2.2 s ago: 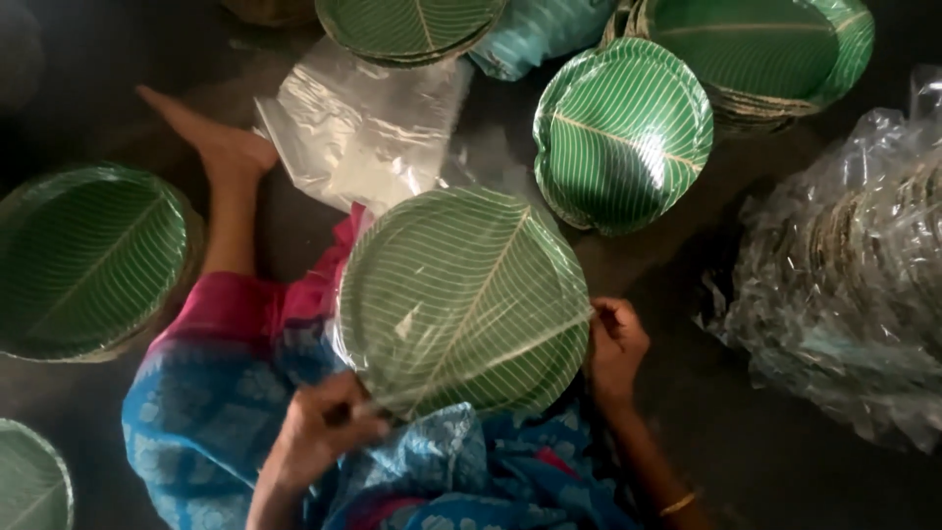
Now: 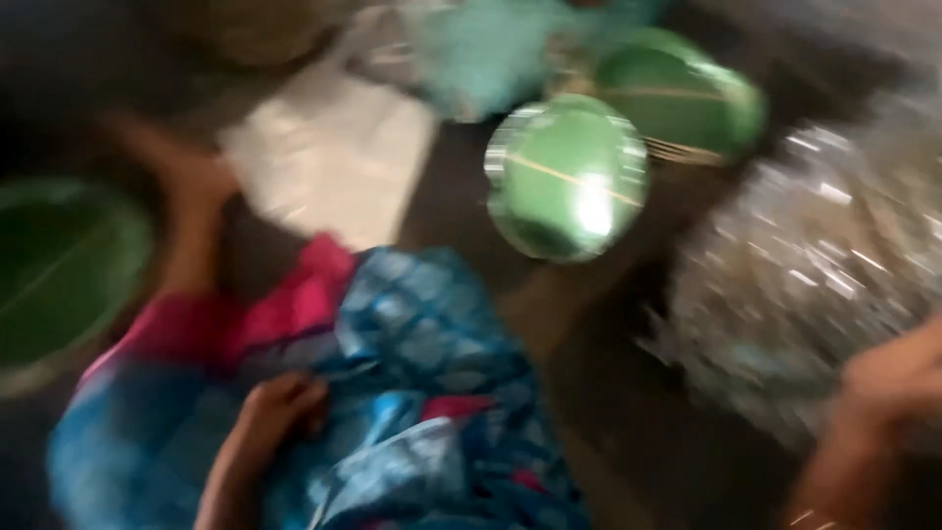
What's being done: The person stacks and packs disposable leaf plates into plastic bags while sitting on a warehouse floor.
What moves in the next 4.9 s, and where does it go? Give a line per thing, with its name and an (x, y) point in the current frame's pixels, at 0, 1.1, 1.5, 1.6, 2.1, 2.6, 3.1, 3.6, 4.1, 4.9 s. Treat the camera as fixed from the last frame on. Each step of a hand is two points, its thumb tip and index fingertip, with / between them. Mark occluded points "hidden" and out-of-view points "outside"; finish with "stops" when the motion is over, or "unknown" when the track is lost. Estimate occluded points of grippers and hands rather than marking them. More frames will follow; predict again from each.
stack of green leaf plates: (52, 275) outside (329, 316) (317, 333) (291, 350) (409, 354) (498, 347) (577, 415) (592, 405) (464, 313)
green leaf plate: hidden hidden hidden hidden hidden (683, 218) (711, 149) stops
green leaf plate with bent rim: (565, 177) (565, 177) (565, 177) (565, 177) (565, 177) (565, 177) (565, 177) (574, 209) (516, 170) (452, 302)
left hand: (323, 390)/(319, 409) (71, 281)/(62, 271) (392, 356)/(381, 343) (412, 391)/(403, 373) (356, 412)/(322, 409) (292, 394)/(314, 361) (397, 289)/(404, 261) (638, 288)/(617, 258) (474, 198)/(483, 198) (485, 359)/(463, 333)
right hand: (779, 299)/(875, 275) (435, 356)/(443, 305) (468, 301)/(457, 272) (435, 315)/(419, 290) (386, 353)/(390, 286) (665, 325)/(727, 301) (556, 426)/(551, 391) (603, 494)/(618, 471) (633, 474)/(642, 449) (517, 333)/(546, 297)

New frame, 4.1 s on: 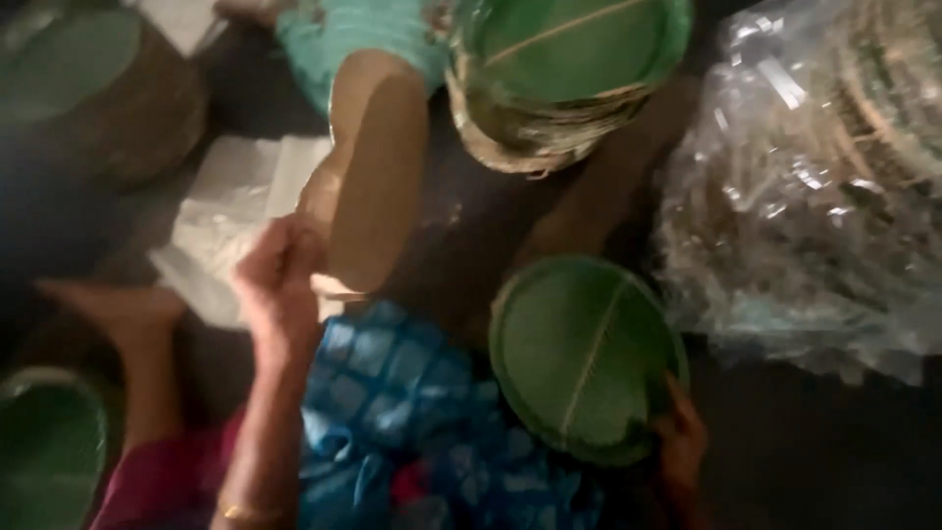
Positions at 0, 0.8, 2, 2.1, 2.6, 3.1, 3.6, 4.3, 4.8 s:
stack of green leaf plates: (589, 359) (371, 359) (371, 340) (361, 349) (365, 354) (376, 356) (368, 355) (373, 358) (389, 351)
green leaf plate with bent rim: (365, 174) (292, 441) (312, 394) (299, 404) (280, 428) (288, 430) (292, 413) (277, 433) (289, 425)
left hand: (312, 243)/(322, 239) (426, 391)/(397, 370) (445, 339)/(393, 291) (445, 333)/(387, 295) (457, 360)/(402, 306) (459, 370)/(409, 314) (451, 344)/(374, 306) (461, 380)/(396, 321) (456, 404)/(418, 333)
right hand: (661, 411)/(664, 377) (442, 353)/(461, 295) (467, 306)/(482, 316) (469, 324)/(483, 335) (433, 269)/(423, 246) (424, 253)/(431, 244) (466, 315)/(471, 287) (403, 252)/(412, 244) (451, 299)/(430, 281)

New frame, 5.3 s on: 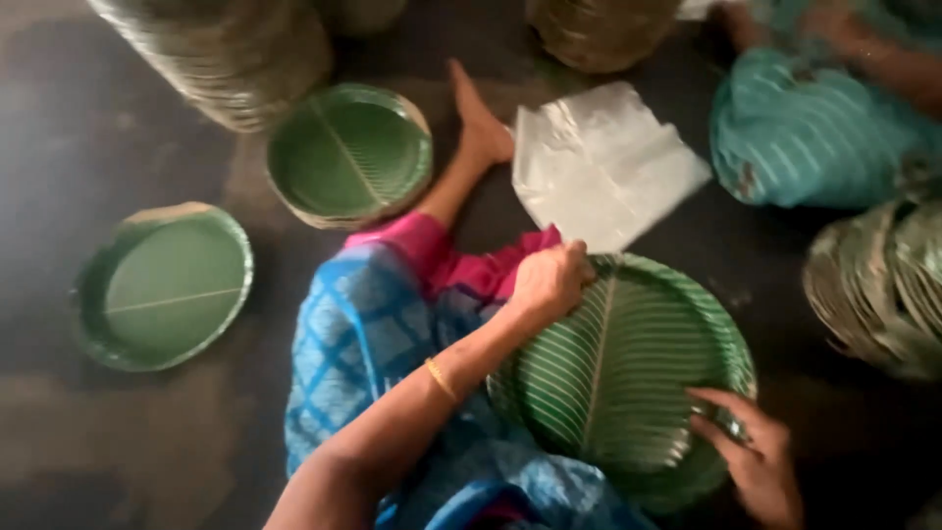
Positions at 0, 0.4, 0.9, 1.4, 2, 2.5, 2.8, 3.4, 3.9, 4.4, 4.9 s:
stack of green leaf plates: (626, 383) (608, 300) (585, 315) (591, 345) (623, 396) (592, 358) (572, 333) (561, 329) (510, 319) (494, 333) (494, 338)
green leaf plate with bent rim: (626, 380) (608, 300) (585, 315) hidden hidden hidden hidden hidden hidden hidden hidden
green leaf plate: (350, 153) (356, 145) (488, 190) (587, 334) (623, 422) hidden hidden hidden hidden hidden hidden
green leaf plate: hidden hidden (328, 146) (349, 162) (563, 247) (574, 305) (576, 319) hidden hidden hidden hidden
green leaf plate: hidden hidden hidden hidden (340, 151) (349, 171) (378, 131) (590, 325) (498, 313) (453, 336) (464, 350)
left hand: (582, 268)/(569, 261) (385, 215)/(374, 218) (477, 301)/(491, 275) (399, 211)/(398, 215) (518, 371)/(528, 350) (369, 234)/(366, 237) (373, 183)/(367, 193) (575, 476)/(569, 458) (499, 364)/(484, 361) (444, 372)/(454, 332) (474, 371)/(494, 352)
right hand: (694, 421)/(692, 392) (653, 369)/(641, 345) (627, 396)/(639, 336) (714, 406)/(724, 386) (700, 432)/(704, 413) unknown

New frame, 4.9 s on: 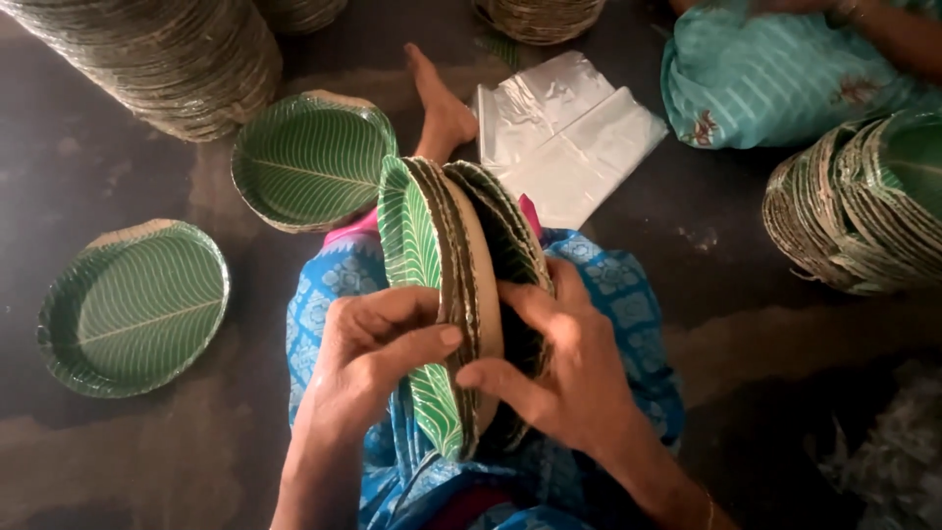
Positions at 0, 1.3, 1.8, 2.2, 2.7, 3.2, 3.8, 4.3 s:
stack of green leaf plates: (464, 302) (471, 291) (465, 289) (467, 294) (464, 276) (606, 300) (618, 302) (614, 329)
green leaf plate: (417, 294) (428, 263) (444, 260) (441, 262) (450, 257) hidden hidden hidden
left hand: (449, 336)/(466, 317) (438, 344)/(441, 322) (477, 351)/(473, 323) (453, 352)/(453, 330) (497, 383)/(464, 301) (399, 337)/(388, 297) (535, 271)/(545, 243) (544, 289)/(542, 277)
right hand: (458, 381)/(487, 283) (496, 327)/(504, 281) (489, 323)/(496, 282) (499, 332)/(505, 289) (476, 322)/(493, 274) (705, 318)/(690, 259) (712, 352)/(714, 283) (692, 336)/(740, 274)

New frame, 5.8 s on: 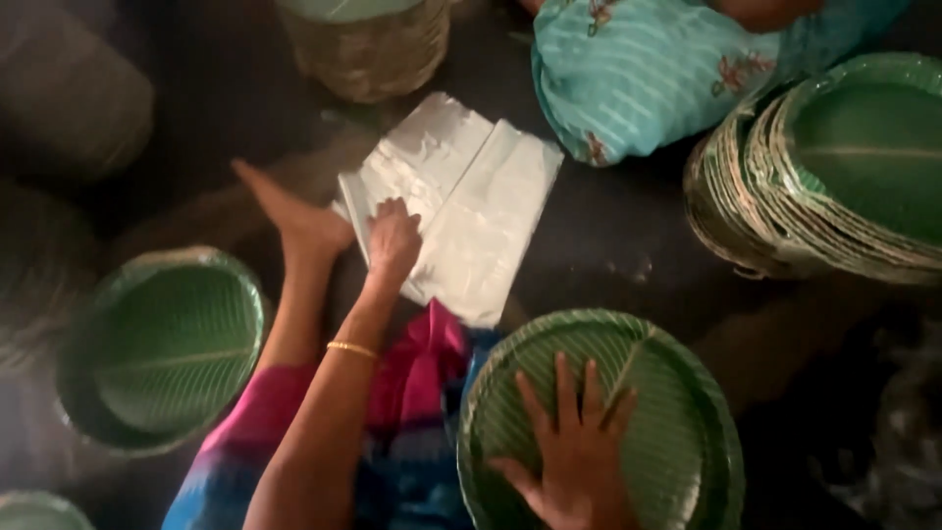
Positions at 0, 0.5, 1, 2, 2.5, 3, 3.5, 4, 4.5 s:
stack of green leaf plates: (601, 439) (588, 402) (584, 410) (604, 479) stops
clear plastic bag: (434, 199) (433, 195) (433, 203) (427, 382) (471, 406) (511, 390) (527, 375) (516, 384) (482, 412)
left hand: (416, 220)/(404, 210) (400, 210)/(383, 194) (378, 194)/(371, 187) outside/(599, 504) (583, 521)/(576, 500) (577, 498)/(570, 471) (401, 335)/(413, 338) (323, 216)/(335, 197) (577, 464)/(569, 455)
right hand: (493, 456)/(521, 370) (486, 447)/(521, 364) (484, 451)/(517, 367) (585, 423)/(578, 381) (561, 407)/(591, 389) (593, 414)/(593, 415) (642, 427)/(636, 425) (675, 459)/(673, 451) (631, 444)/(617, 465)

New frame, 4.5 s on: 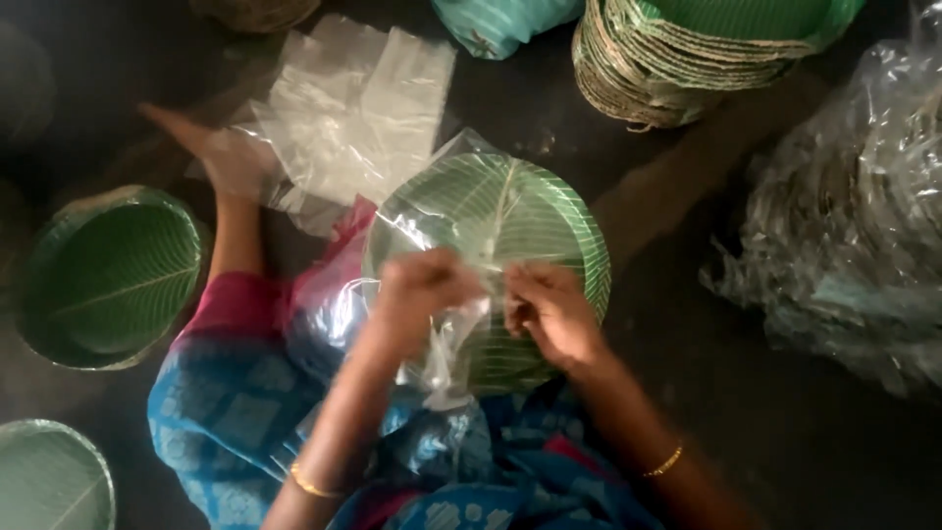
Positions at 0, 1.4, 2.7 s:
stack of green leaf plates: (487, 272) (487, 272) (484, 293)
clear plastic bag: (390, 265) (435, 91) (395, 175)
left hand: (469, 286)/(464, 284) (254, 196)/(258, 111) (379, 233)/(384, 229)
right hand: (517, 272)/(510, 291) (573, 111)/(622, 70) (571, 203)/(538, 163)

